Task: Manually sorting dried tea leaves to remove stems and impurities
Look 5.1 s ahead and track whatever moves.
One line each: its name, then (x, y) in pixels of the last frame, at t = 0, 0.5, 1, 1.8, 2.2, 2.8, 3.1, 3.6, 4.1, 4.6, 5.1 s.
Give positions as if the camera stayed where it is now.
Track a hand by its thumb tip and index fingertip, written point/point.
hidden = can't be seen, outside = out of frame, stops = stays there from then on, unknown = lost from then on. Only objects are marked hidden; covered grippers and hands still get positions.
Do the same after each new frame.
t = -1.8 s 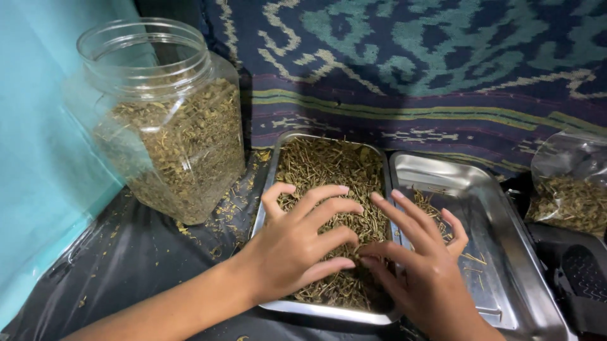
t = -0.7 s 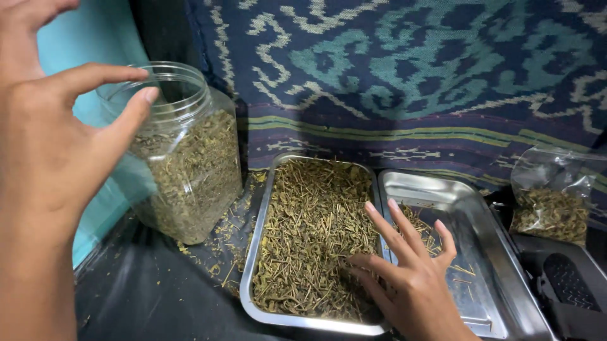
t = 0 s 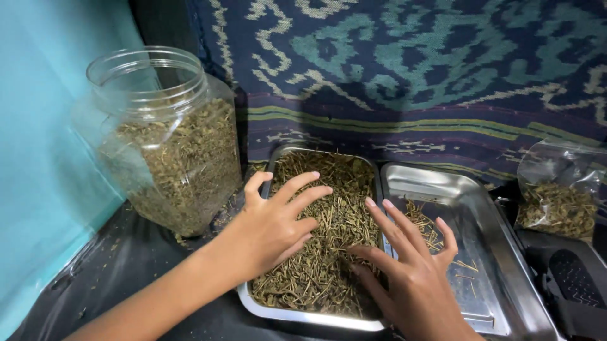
left hand: (303, 234)/(306, 228) (306, 251)/(295, 247) (322, 290)/(305, 262) (320, 258)/(321, 257) (331, 266)/(324, 257) (338, 266)/(325, 266) (324, 247)/(324, 246) (326, 243)/(327, 244) (331, 255)/(331, 254) (301, 249)/(313, 256) (309, 246)/(309, 242)
right hand: (355, 264)/(350, 254) (354, 265)/(348, 252) (354, 265)/(350, 254) (343, 280)/(325, 254) (343, 276)/(347, 274) (351, 265)/(351, 263) (391, 246)/(383, 234) (408, 232)/(410, 210) (368, 257)/(363, 251) (431, 214)/(430, 204) (406, 229)/(400, 218)

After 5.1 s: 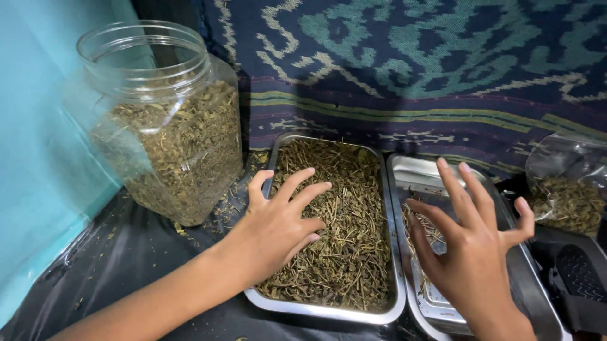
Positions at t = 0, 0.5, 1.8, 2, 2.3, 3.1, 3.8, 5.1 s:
left hand: (313, 238)/(313, 234) (314, 238)/(313, 231) (225, 87)/(232, 87) (319, 227)/(318, 218) (318, 247)/(308, 239) (271, 126)/(258, 127) (120, 37)/(124, 29) (329, 246)/(321, 248)
right hand: (415, 222)/(409, 211) (409, 228)/(401, 216) (361, 266)/(355, 247) (362, 266)/(356, 247) (362, 266)/(357, 247) (361, 271)/(358, 263) (361, 269)/(356, 258) (359, 264)/(358, 250)

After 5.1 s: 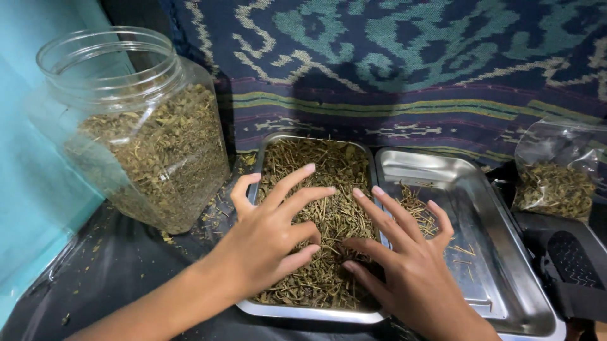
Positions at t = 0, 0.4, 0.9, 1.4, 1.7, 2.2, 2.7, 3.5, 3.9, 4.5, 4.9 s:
dark green dried tea leaf: hidden hidden hidden hidden hidden hidden hidden (264, 154) (92, 43) hidden hidden
left hand: (315, 246)/(306, 248) (326, 254)/(319, 256) (304, 241)/(296, 239) (306, 252)/(299, 247) (306, 250)/(301, 246) (302, 246)/(315, 237) (300, 251)/(313, 243) (270, 148)/(243, 152) (67, 41)/(69, 38) (197, 94)/(197, 115) (299, 238)/(297, 232)
right hand: (345, 262)/(343, 248) (353, 253)/(351, 250) (431, 197)/(433, 188) (360, 257)/(350, 244) (360, 255)/(356, 254) (384, 238)/(382, 227) (421, 208)/(424, 196) (362, 252)/(354, 234) stops

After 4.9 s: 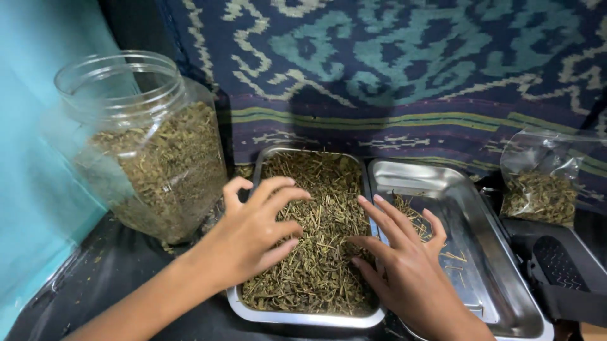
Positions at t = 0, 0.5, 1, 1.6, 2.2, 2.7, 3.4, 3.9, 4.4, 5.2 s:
small dried tea leaf: hidden hidden hidden hidden (334, 263) (313, 228) (107, 74) hidden hidden hidden
left hand: (295, 246)/(293, 240) (303, 254)/(305, 249) (298, 251)/(299, 248) (313, 258)/(313, 256) (330, 278)/(324, 262) (309, 232)/(309, 224) (92, 68)/(99, 83) (290, 231)/(287, 233) (280, 256)/(276, 245) (329, 270)/(318, 273)
right hand: (355, 259)/(349, 244) (355, 260)/(348, 245) (353, 258)/(347, 244) (350, 258)/(344, 243) (343, 267)/(343, 267) (341, 270)/(338, 260) (341, 272)/(335, 265) (342, 271)/(336, 263) (342, 269)/(335, 260) (333, 277)/(331, 266)

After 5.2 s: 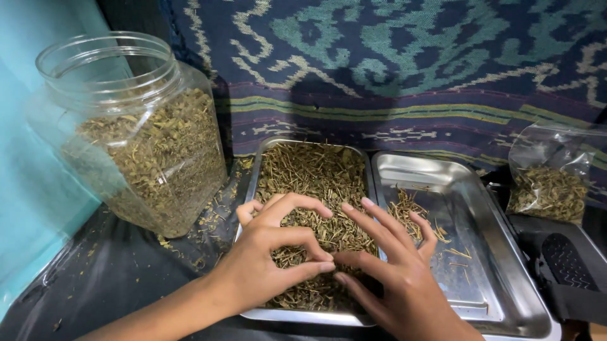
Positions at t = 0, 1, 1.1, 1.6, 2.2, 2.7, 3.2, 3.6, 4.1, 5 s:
left hand: (332, 267)/(321, 270) (303, 255)/(293, 252) (302, 259)/(293, 255) (318, 257)/(312, 258) (319, 253)/(318, 250) (310, 235)/(315, 233) (332, 280)/(340, 274) (289, 226)/(288, 226) (285, 242)/(304, 262) (304, 248)/(299, 245)
right hand: (336, 274)/(334, 263) (429, 201)/(429, 184) (432, 202)/(431, 181) (354, 261)/(346, 242) (349, 264)/(351, 261) (434, 198)/(441, 190) (341, 279)/(338, 277) (394, 234)/(388, 217) (425, 206)/(418, 196) (348, 273)/(339, 255)

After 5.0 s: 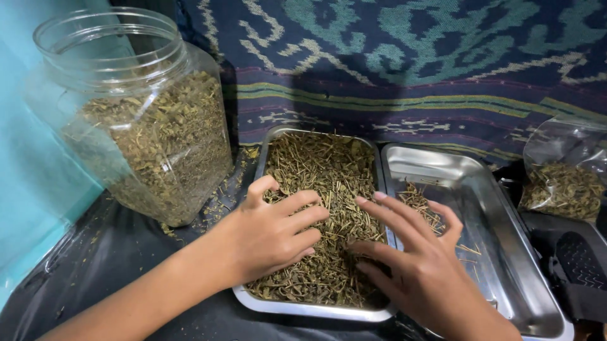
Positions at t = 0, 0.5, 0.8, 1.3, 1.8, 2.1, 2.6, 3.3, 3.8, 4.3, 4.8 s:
left hand: (312, 241)/(308, 238) (320, 242)/(318, 253) (320, 258)/(315, 255) (296, 240)/(311, 254) (309, 260)/(300, 263) (329, 247)/(332, 243) (330, 247)/(338, 233) (297, 256)/(298, 248) (305, 245)/(298, 244) (329, 267)/(322, 264) (335, 257)/(318, 263)
right hand: (358, 267)/(349, 250) (357, 265)/(353, 265) (390, 240)/(386, 233) (444, 210)/(440, 202) (418, 221)/(410, 208) (360, 265)/(355, 237) (366, 252)/(362, 249) (402, 225)/(401, 193) (360, 255)/(350, 240) (348, 271)/(348, 269) (357, 258)/(353, 260)

